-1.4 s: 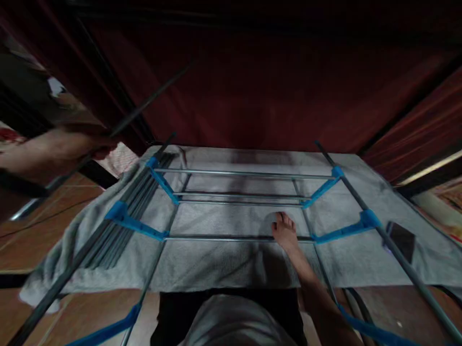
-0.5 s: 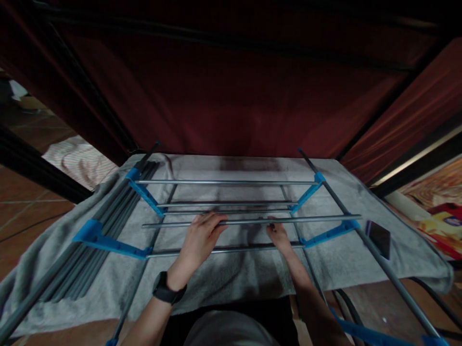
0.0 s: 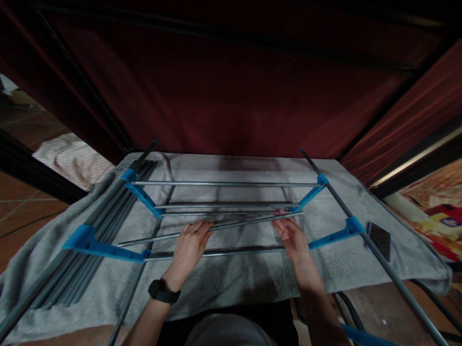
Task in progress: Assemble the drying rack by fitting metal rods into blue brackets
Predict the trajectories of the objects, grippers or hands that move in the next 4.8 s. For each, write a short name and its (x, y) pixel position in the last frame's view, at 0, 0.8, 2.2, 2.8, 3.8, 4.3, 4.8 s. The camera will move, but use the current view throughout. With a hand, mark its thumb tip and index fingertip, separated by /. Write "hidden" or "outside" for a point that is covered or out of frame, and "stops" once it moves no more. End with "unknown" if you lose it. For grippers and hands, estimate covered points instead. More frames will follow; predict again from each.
grey metal rod: (215, 227) (218, 221) (223, 205) (223, 202) (230, 202) stops
left hand: (211, 230)/(213, 227) (216, 223)/(217, 221) (222, 205)/(224, 202) (223, 204)/(225, 200) (224, 205)/(226, 204) (222, 204)/(225, 198) (132, 205)/(142, 204)
right hand: (283, 221)/(284, 216) (286, 204)/(286, 204) (297, 202)/(298, 202) (304, 205)/(313, 194) (290, 212)/(305, 199) (261, 206)/(252, 197) (261, 206)/(252, 198)

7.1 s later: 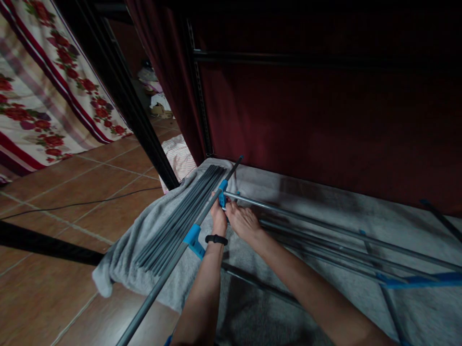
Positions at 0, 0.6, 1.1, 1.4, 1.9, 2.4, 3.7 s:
grey metal rod: (297, 232) (299, 232) (297, 232) (298, 234) (298, 235) (299, 236) (308, 237)
right hand: (232, 209)/(228, 209) (227, 209)/(226, 211) (226, 210)/(226, 205) (226, 209)/(224, 205) (227, 210)/(224, 207) (227, 210)/(224, 206) (253, 204)/(248, 196)

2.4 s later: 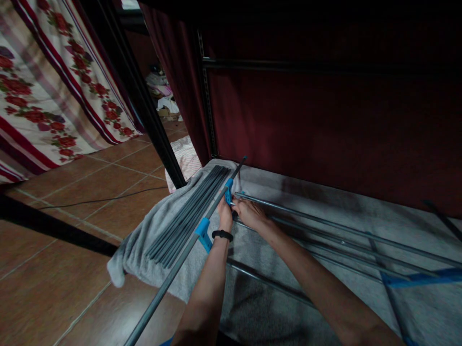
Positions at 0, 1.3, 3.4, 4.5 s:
right hand: (232, 207)/(230, 203) (257, 201)/(253, 194) (236, 192)/(237, 193) (237, 193)/(237, 196)

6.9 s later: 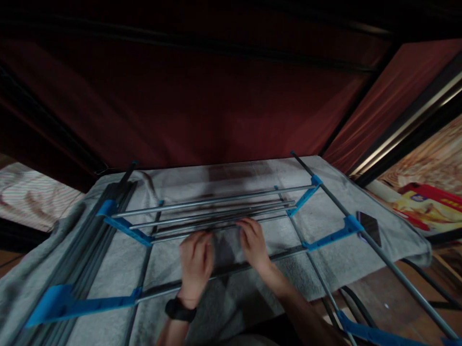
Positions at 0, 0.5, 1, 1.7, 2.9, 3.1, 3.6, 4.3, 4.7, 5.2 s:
metal drying rack frame with blue brackets: (230, 269) (238, 267) (238, 267) (237, 267) (237, 267) (240, 267) (232, 270) (231, 271) (234, 272) (237, 272)
left hand: (207, 244)/(212, 235) (256, 211)/(263, 202) (255, 210)/(262, 206) (256, 209)/(263, 204) (256, 209)/(263, 204) (254, 210)/(263, 204) (256, 212)/(264, 206) (161, 260)/(158, 254) unknown
right hand: (244, 234)/(236, 225) (298, 211)/(305, 199) (298, 204)/(297, 197) (296, 204)/(296, 198) (296, 204)/(296, 200) (296, 204)/(296, 200) (295, 206)/(298, 201) (274, 230)/(273, 220) (223, 231)/(214, 225) (216, 228)/(212, 226)

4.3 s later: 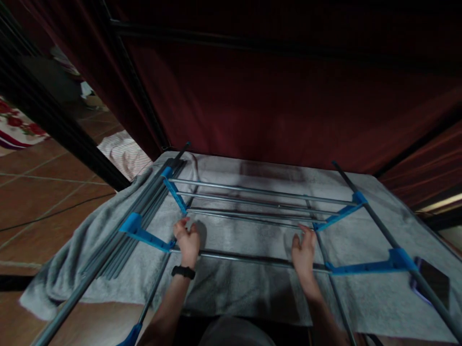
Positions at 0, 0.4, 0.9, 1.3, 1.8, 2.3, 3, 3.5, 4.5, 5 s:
metal drying rack frame with blue brackets: (247, 258) (249, 260) (252, 261) (253, 261) (254, 262) (254, 263) (254, 263) (254, 264) (246, 258) (244, 258)
right hand: (298, 237)/(299, 226) (248, 220)/(240, 212) (242, 215)/(238, 213) stops

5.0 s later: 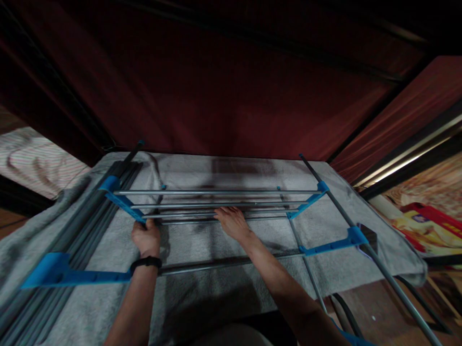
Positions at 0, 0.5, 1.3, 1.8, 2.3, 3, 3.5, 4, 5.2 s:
left hand: (150, 220)/(147, 226) (152, 227)/(141, 229) (217, 222)/(221, 219) (214, 223)/(219, 220) stops
right hand: (215, 218)/(214, 217) (247, 227)/(239, 223) (293, 224)/(292, 220) (290, 224)/(289, 219) (289, 224)/(289, 220) (289, 225)/(288, 221) (289, 224)/(288, 220) (289, 225)/(288, 221) (281, 225)/(285, 218)

